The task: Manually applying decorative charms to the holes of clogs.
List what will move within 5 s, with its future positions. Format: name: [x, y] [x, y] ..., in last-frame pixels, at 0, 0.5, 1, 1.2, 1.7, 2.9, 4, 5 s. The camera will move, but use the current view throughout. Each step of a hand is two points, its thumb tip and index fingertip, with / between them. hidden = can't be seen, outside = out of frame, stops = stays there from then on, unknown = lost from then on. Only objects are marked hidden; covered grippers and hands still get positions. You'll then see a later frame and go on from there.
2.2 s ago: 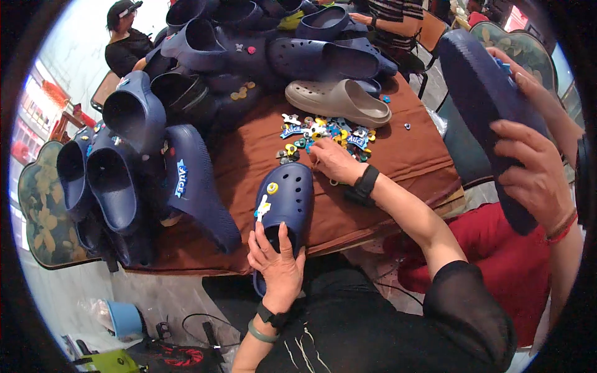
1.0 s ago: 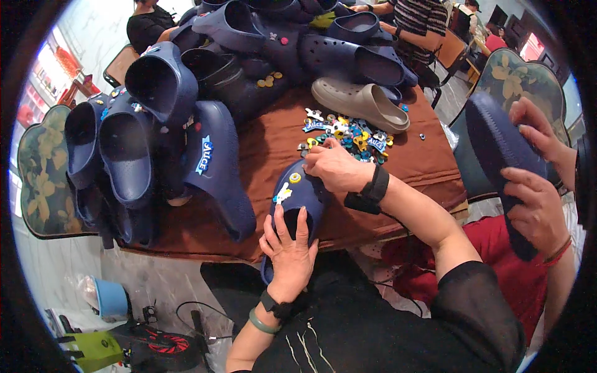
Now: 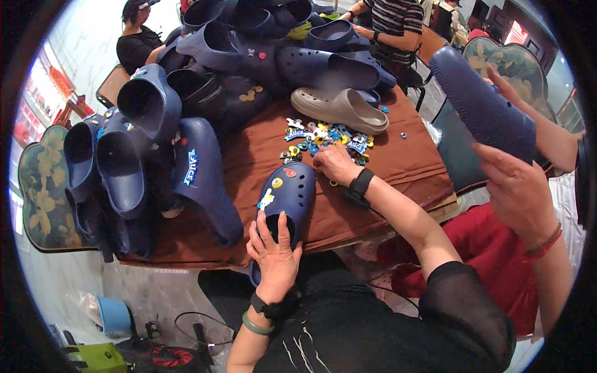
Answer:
round yellow charm: hidden hidden hidden hidden hidden [323, 155] [314, 178] [298, 186]
right hand: [318, 166]/[317, 161] [304, 199]/[300, 189] [313, 219]/[301, 204] [312, 224]/[298, 209] [332, 166]/[329, 161] [310, 191]/[313, 189] [317, 183]/[309, 173] [317, 199]/[299, 188]

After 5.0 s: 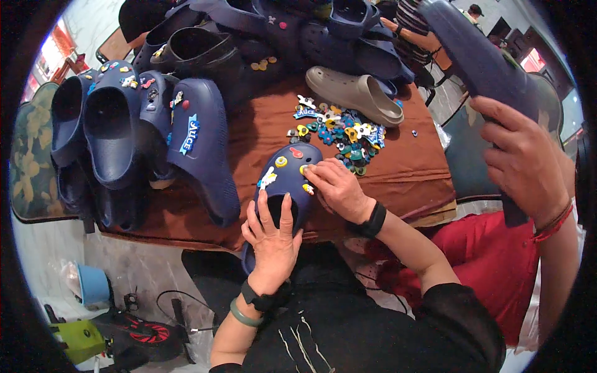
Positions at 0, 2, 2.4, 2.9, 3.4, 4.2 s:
navy clog with white and yellow charms: [285, 191] [286, 192] [280, 200] [400, 183] [417, 171] [417, 171]
gray-beige clog: [354, 95] [354, 95] [354, 95] [354, 95] [354, 95] [298, 214]
left hand: [297, 234]/[287, 197] [298, 233]/[284, 196] [263, 227]/[246, 200] [340, 222]/[337, 202] [314, 214]/[310, 199] [284, 228]/[270, 192]
right hand: [322, 185]/[306, 171] [309, 166]/[307, 146] [315, 188]/[323, 169] [411, 202]/[405, 189] [372, 124]/[384, 108] [312, 251]/[309, 244]

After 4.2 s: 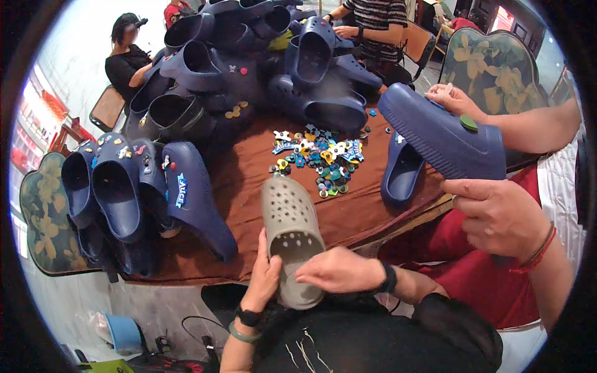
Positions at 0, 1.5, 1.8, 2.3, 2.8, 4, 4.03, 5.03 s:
gray-beige clog: [294, 241] [287, 225] [288, 228] [287, 227] [286, 228] [276, 228] stops
green and tan charm: hidden hidden hidden hidden hidden [281, 204] [276, 204] [266, 197]
left hand: [279, 255]/[262, 226] [314, 277]/[308, 240] [313, 277]/[309, 241] [309, 278]/[307, 241] [309, 278]/[303, 241] [293, 283]/[292, 245] stops
right hand: [306, 272]/[302, 266] [272, 211]/[276, 207] [274, 223]/[276, 218] [281, 222]/[277, 218] [286, 205]/[276, 199] [289, 198]/[288, 197] [282, 198]/[283, 197] [283, 207]/[273, 201]

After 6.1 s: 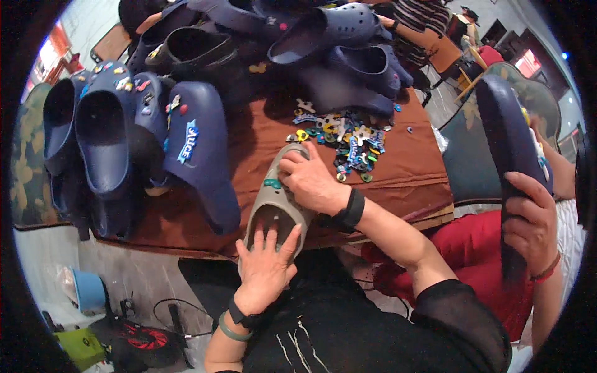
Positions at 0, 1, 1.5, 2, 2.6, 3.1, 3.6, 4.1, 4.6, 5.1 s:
blue Alice banner charm: hidden [313, 195] [300, 197] stops
black and white charm: hidden hidden hidden hidden hidden [312, 165] [301, 172] [300, 172] [305, 172] [305, 172]
yellow and red bear charm: hidden hidden hidden hidden hidden hidden hidden hidden [350, 139] [300, 158]
right hand: [293, 186]/[282, 178] [320, 188]/[317, 189] [302, 201]/[313, 187] [308, 196]/[320, 186] [358, 172]/[360, 161] [316, 171]/[316, 165] [319, 190]/[308, 177] [306, 200]/[297, 184] [349, 144]/[354, 140] [311, 159]/[307, 153]

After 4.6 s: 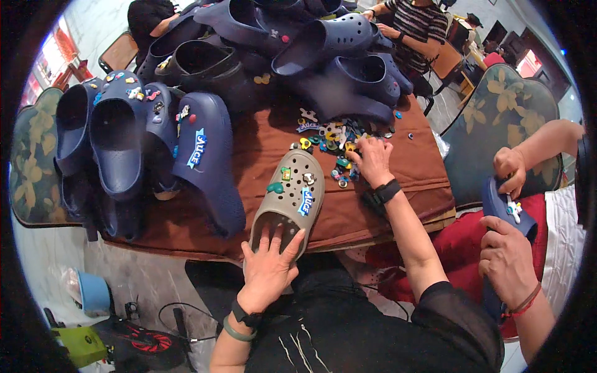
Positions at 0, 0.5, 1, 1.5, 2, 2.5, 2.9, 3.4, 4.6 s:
yellow and red bear charm: [351, 146] [301, 165] [284, 196] [284, 196] [287, 197] stops
small green charm: hidden hidden hidden hidden hidden [364, 172] [295, 159] [294, 165] [294, 157]
right hand: [350, 151]/[355, 147] [313, 166]/[309, 160] [306, 201]/[296, 194] [309, 204]/[294, 200] [298, 221]/[293, 214] [363, 175]/[370, 172] [301, 165]/[302, 163] [292, 168]/[296, 155] [297, 163]/[299, 151]

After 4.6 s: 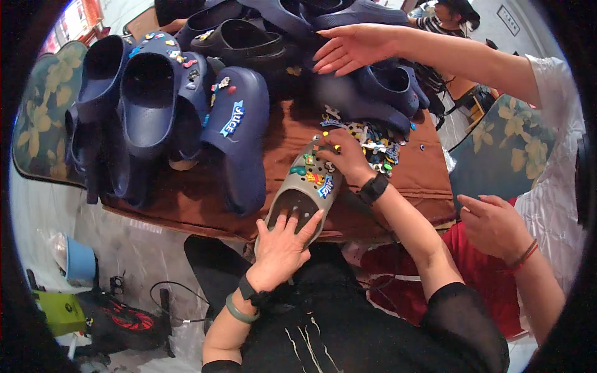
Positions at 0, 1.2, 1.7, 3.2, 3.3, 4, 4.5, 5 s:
gray-beige clog: [303, 194] [303, 204] [353, 196] [438, 178] stops
plain navy clog: hidden [393, 103] [393, 103] [354, 144] [342, 151] [342, 216] [336, 203] [321, 209]
small yellow charm: hidden hidden hidden hidden hidden [348, 148] [344, 174] [316, 185]
left hand: [305, 253]/[319, 210] [274, 243]/[270, 221] [321, 261]/[319, 227] [324, 200]/[308, 167] [320, 196]/[298, 163] [277, 247]/[289, 215] [287, 233]/[294, 202] [291, 232]/[298, 201]
right hand: [318, 153]/[322, 142] [322, 215]/[342, 180] [365, 223]/[386, 187] [373, 164]/[364, 155] [363, 172]/[354, 159] [353, 156]/[351, 148] [349, 176]/[348, 169] [330, 189]/[322, 186]

